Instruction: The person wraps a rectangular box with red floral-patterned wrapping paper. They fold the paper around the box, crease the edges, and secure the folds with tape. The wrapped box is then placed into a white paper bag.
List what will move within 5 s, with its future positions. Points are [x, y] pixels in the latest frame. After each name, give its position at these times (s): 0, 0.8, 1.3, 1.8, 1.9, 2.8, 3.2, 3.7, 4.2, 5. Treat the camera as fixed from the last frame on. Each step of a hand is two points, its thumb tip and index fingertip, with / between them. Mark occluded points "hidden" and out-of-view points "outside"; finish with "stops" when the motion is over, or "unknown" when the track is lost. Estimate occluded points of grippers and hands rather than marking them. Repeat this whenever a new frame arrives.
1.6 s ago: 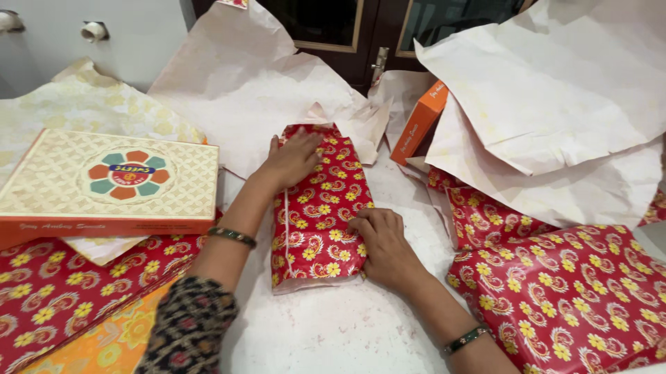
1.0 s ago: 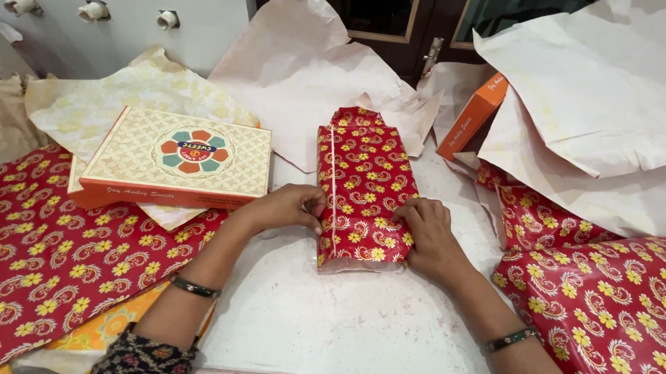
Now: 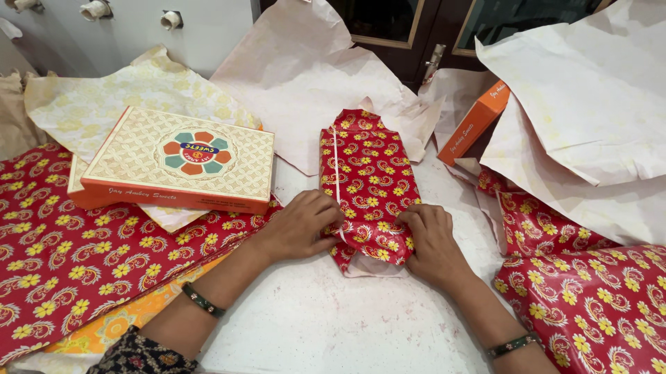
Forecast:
box wrapped in red floral paper: [369, 189] [372, 188] [373, 186] [372, 183] [370, 181] [372, 173] [372, 177] [371, 176] [371, 177] [369, 187]
left hand: [338, 245]/[337, 224] [333, 245]/[339, 245] [337, 264]/[339, 252] [337, 252]/[338, 242] [335, 244]/[334, 236] [348, 229]/[344, 218] [349, 237]/[342, 228] [351, 225]/[342, 218] [347, 220]/[346, 212] [355, 252]/[373, 241]
right hand: [407, 248]/[401, 219] [399, 252]/[395, 240] [401, 258]/[398, 249] [414, 256]/[401, 238] [408, 264]/[405, 236] [415, 223]/[418, 218] [404, 233]/[414, 224] [405, 219]/[417, 211] [405, 217]/[411, 213] [398, 243]/[408, 220]

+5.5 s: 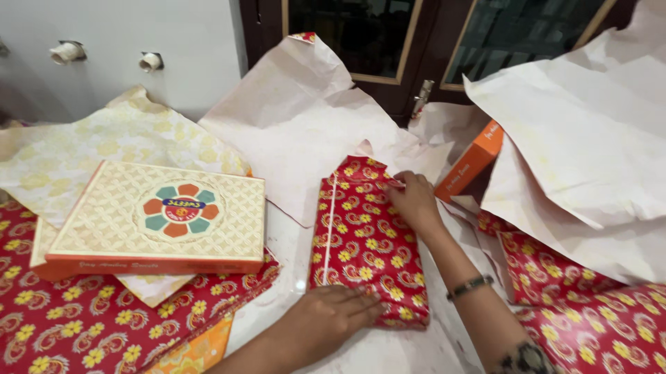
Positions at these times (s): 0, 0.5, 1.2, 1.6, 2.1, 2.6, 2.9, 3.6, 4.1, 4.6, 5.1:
box wrapped in red floral paper: [367, 247] [359, 253] [381, 310] [384, 302] [377, 320] [375, 339] [379, 337] [366, 312] [364, 312] [345, 304] [382, 346]
left hand: [357, 325]/[376, 309] [339, 339]/[363, 331] [316, 357]/[336, 360] [316, 362]/[334, 359] [313, 364]/[332, 358] [326, 368]/[333, 361] [299, 334]/[313, 334] [271, 301]/[286, 287] [278, 316]/[294, 268] [249, 268]/[227, 240] [273, 255]/[275, 245]
right hand: [388, 188]/[399, 180] [373, 178]/[384, 183] [427, 216]/[438, 228] [422, 213]/[419, 214] [414, 232]/[404, 219] [411, 239]/[399, 228] [433, 233]/[409, 230] [455, 240]/[428, 226] [456, 238]/[427, 222] [457, 222]/[442, 200] [447, 239]/[443, 220]

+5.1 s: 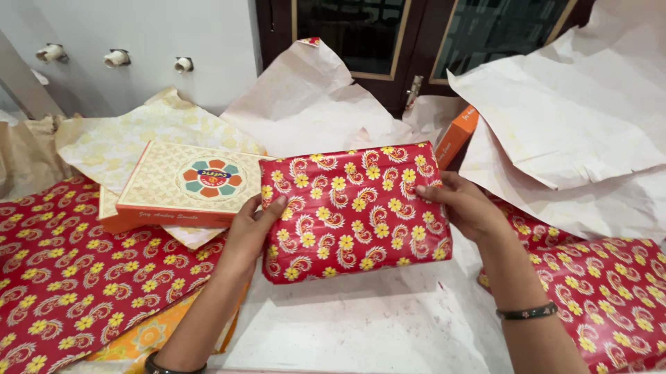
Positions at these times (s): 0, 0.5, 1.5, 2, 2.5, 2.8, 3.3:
box wrapped in red floral paper: [355, 213] [547, 235] [653, 280] [623, 277] [533, 257] stops
cream and orange sweets box with flower logo: [198, 184] [198, 184] [198, 184] [198, 184] [198, 184] [219, 177] [229, 175]
left hand: [281, 199]/[282, 198] [440, 225]/[418, 224] [542, 268]/[508, 268] [518, 259]/[471, 250] [408, 202]/[415, 191] [196, 166]/[168, 151] [163, 173]/[141, 163]
right hand: [421, 187]/[421, 177] [593, 199]/[588, 203] outside [657, 264]/outside [432, 226]/[428, 217] [317, 205]/[316, 204] [293, 177]/[306, 181]

